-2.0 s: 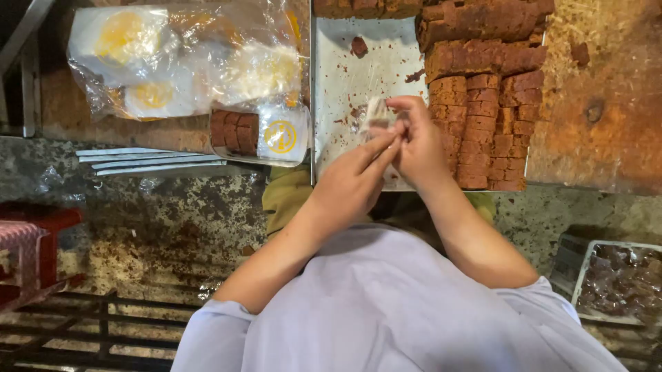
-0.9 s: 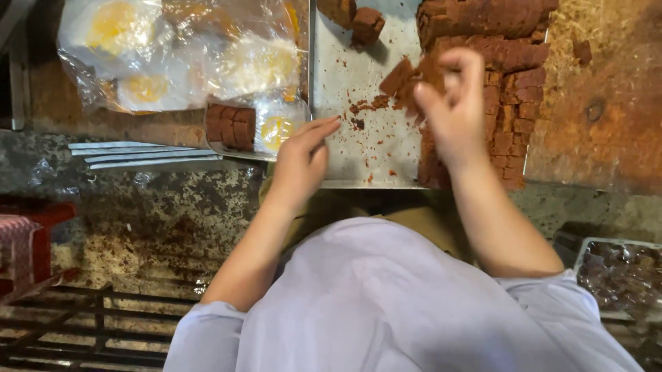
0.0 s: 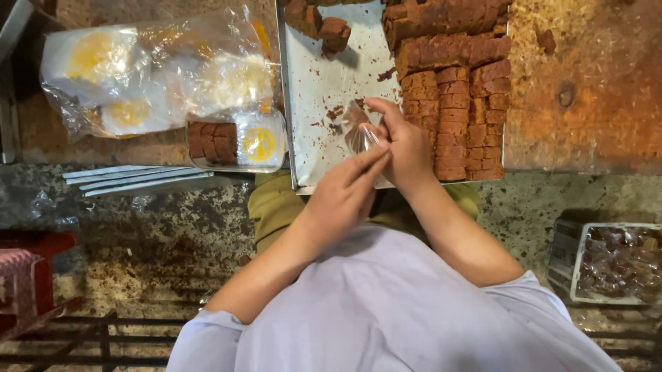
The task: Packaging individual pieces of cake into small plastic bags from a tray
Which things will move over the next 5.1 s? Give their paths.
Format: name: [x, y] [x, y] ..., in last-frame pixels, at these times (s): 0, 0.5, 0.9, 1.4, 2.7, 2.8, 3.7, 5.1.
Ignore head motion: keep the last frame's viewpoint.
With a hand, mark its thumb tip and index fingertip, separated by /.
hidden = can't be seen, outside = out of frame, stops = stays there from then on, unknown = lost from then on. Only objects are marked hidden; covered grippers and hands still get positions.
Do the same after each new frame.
brown cake slice: [334, 34] [334, 34] [372, 52] [399, 91] [357, 121] [350, 146] [328, 145] hidden
brown cake slice: [302, 16] [302, 16] [302, 16] [302, 16] [302, 16] [302, 16] [302, 16] [304, 114]
small clear plastic bag: hidden [258, 136] [260, 134] [261, 135] [268, 137] [301, 139] [324, 125] hidden
left hand: [374, 178]/[392, 153] [269, 165]/[279, 159] [283, 151]/[279, 158] [292, 146]/[296, 148] [302, 161]/[304, 151] [311, 162]/[318, 136] [329, 150]/[323, 112] [286, 157]/[294, 130]
right hand: [365, 129]/[368, 102] [358, 32]/[346, 13] [380, 49]/[374, 45] [402, 84]/[415, 78] [359, 147]/[356, 108] [353, 168]/[350, 130] [344, 157]/[325, 127] [321, 115]/[311, 84]

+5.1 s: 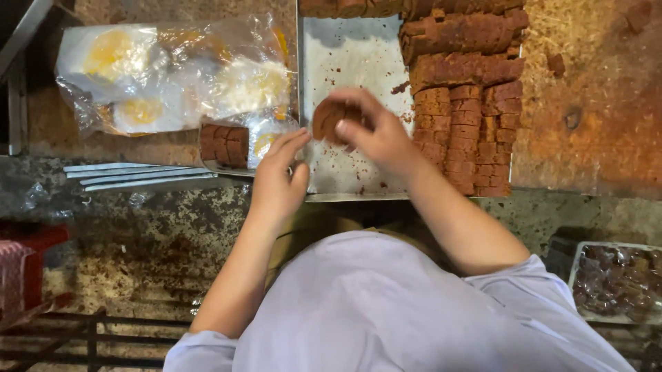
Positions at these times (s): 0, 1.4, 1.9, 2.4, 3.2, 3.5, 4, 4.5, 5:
brown cake slice: hidden hidden hidden hidden [373, 112] [401, 128] [390, 163] [366, 159] [378, 133]
small clear plastic bag: hidden [273, 137] [274, 142] [272, 141] [281, 144] [300, 136] [335, 139] [345, 133] [376, 135]
left hand: [301, 161]/[311, 134] [303, 159]/[302, 146] [297, 165]/[293, 167] [291, 157]/[294, 163] [319, 169]/[323, 159] [310, 169]/[323, 136] [350, 176]/[364, 136] [355, 166]/[360, 131] [390, 191]/[407, 165]
right hand: [340, 121]/[333, 90] [430, 37]/[433, 23] unknown

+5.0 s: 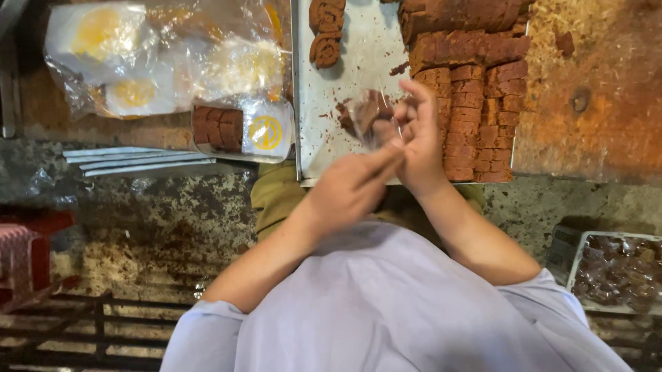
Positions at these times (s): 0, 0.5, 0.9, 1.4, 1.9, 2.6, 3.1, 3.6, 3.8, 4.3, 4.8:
brown cake slice: [350, 120] [350, 120] [347, 117] [340, 101] hidden hidden hidden hidden hidden hidden hidden
brown cake slice: [325, 51] [325, 51] [325, 51] [325, 51] [325, 51] [359, 104] [363, 142] [354, 107] [357, 158] hidden hidden
brown cake slice: [327, 17] [327, 17] [327, 17] [327, 17] [327, 17] [327, 17] [327, 17] [327, 17] [327, 17] [331, 63] [329, 133]
small clear plastic bag: hidden [266, 120] [285, 115] [346, 108] hidden hidden hidden hidden hidden hidden hidden
small clear plastic bag: hidden hidden hidden hidden [268, 123] [281, 114] [327, 97] [355, 111] [356, 159] hidden hidden
small clear plastic bag: hidden hidden hidden hidden hidden hidden hidden hidden hidden [263, 122] [302, 104]
left hand: [384, 174]/[402, 147] [297, 138]/[290, 140] [307, 143]/[316, 108] [353, 158]/[372, 137] [288, 146]/[287, 147] [297, 133]/[313, 112] [337, 137]/[356, 111] [353, 163]/[369, 141] [327, 155]/[344, 142] [284, 139]/[285, 136] [314, 135]/[323, 101]
right hand: [377, 120]/[392, 93] [366, 129]/[372, 87] [350, 143]/[373, 111] [358, 127]/[362, 90] outside [370, 112]/[372, 78] [355, 148]/[353, 126] [347, 120]/[360, 101] [368, 134]/[351, 126] [327, 74]/[340, 51] [326, 142]/[316, 126]

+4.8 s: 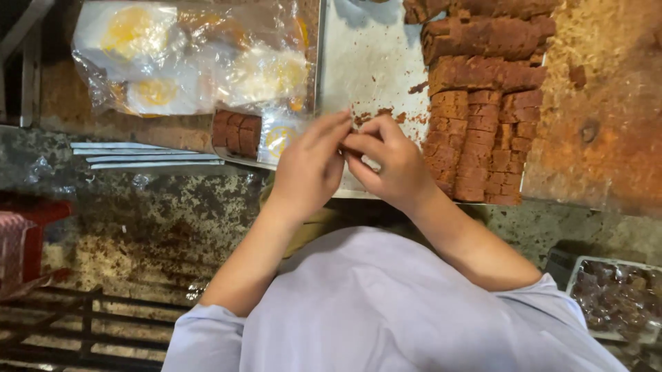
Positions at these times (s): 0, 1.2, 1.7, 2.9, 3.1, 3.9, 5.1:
brown cake slice: hidden hidden [387, 132] [364, 159] [372, 168] [375, 173] [389, 153]
left hand: [335, 148]/[347, 117] [303, 154]/[305, 157] [301, 157]/[301, 153] [355, 169]/[364, 129] [358, 172]/[373, 138] [359, 176]/[378, 144] [371, 161]/[383, 127]

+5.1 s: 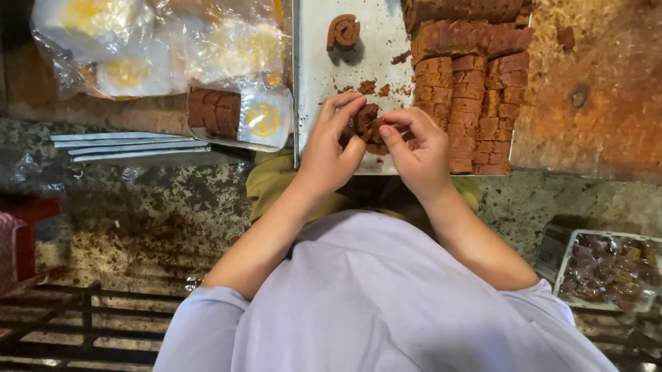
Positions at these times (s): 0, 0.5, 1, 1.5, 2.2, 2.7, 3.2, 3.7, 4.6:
brown cake slice: [370, 126] [370, 126] [376, 130] [383, 132] [382, 137] [400, 141] [354, 131] [392, 145] [379, 168]
small clear plastic bag: hidden hidden hidden hidden hidden [361, 115] [356, 129] [396, 143] [386, 149]
left hand: [353, 136]/[363, 99] [354, 138]/[364, 104] [359, 139]/[373, 104] [367, 141]/[383, 107] [369, 145]/[389, 110] [387, 152]/[409, 112] [404, 156]/[422, 132] [374, 141]/[373, 116] [383, 141]/[391, 143]
right hand: [382, 126]/[383, 118] [393, 126]/[395, 110] [396, 138]/[406, 129] [397, 126]/[393, 116] [387, 143]/[382, 124] [406, 118]/[402, 109] [382, 152]/[378, 133] [404, 164]/[396, 126] [397, 149]/[380, 136]

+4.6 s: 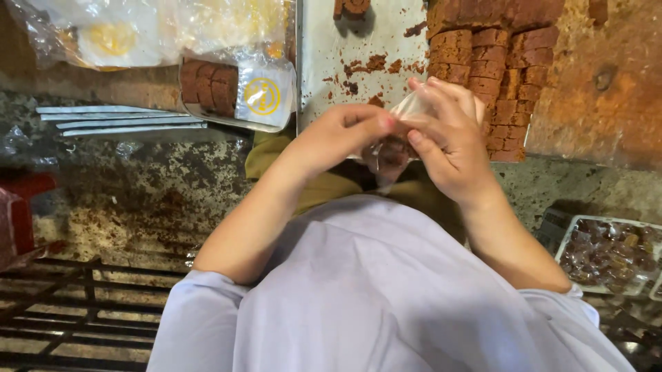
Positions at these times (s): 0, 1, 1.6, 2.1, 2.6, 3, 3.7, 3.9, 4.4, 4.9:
brown cake slice: [390, 155] [390, 131] hidden hidden hidden hidden hidden hidden hidden hidden
brown cake slice: [352, 7] [352, 7] [352, 7] [343, 5] [361, 83] [385, 115] [432, 115] [426, 108] [440, 110] [426, 117]
small clear plastic bag: [398, 134] [398, 112] hidden hidden hidden hidden hidden hidden hidden hidden
small clear plastic bag: hidden hidden [266, 81] [266, 89] [282, 78] [386, 80] [404, 90] [405, 88] [419, 103] [438, 128]
left hand: [395, 126]/[403, 127] [389, 117]/[376, 80] [289, 109]/[277, 101] [284, 119]/[286, 115] [317, 123]/[331, 76] [363, 132]/[383, 96] [413, 119]/[429, 104] [395, 100]/[412, 81] [417, 124]/[442, 109] [433, 178]/[436, 151]

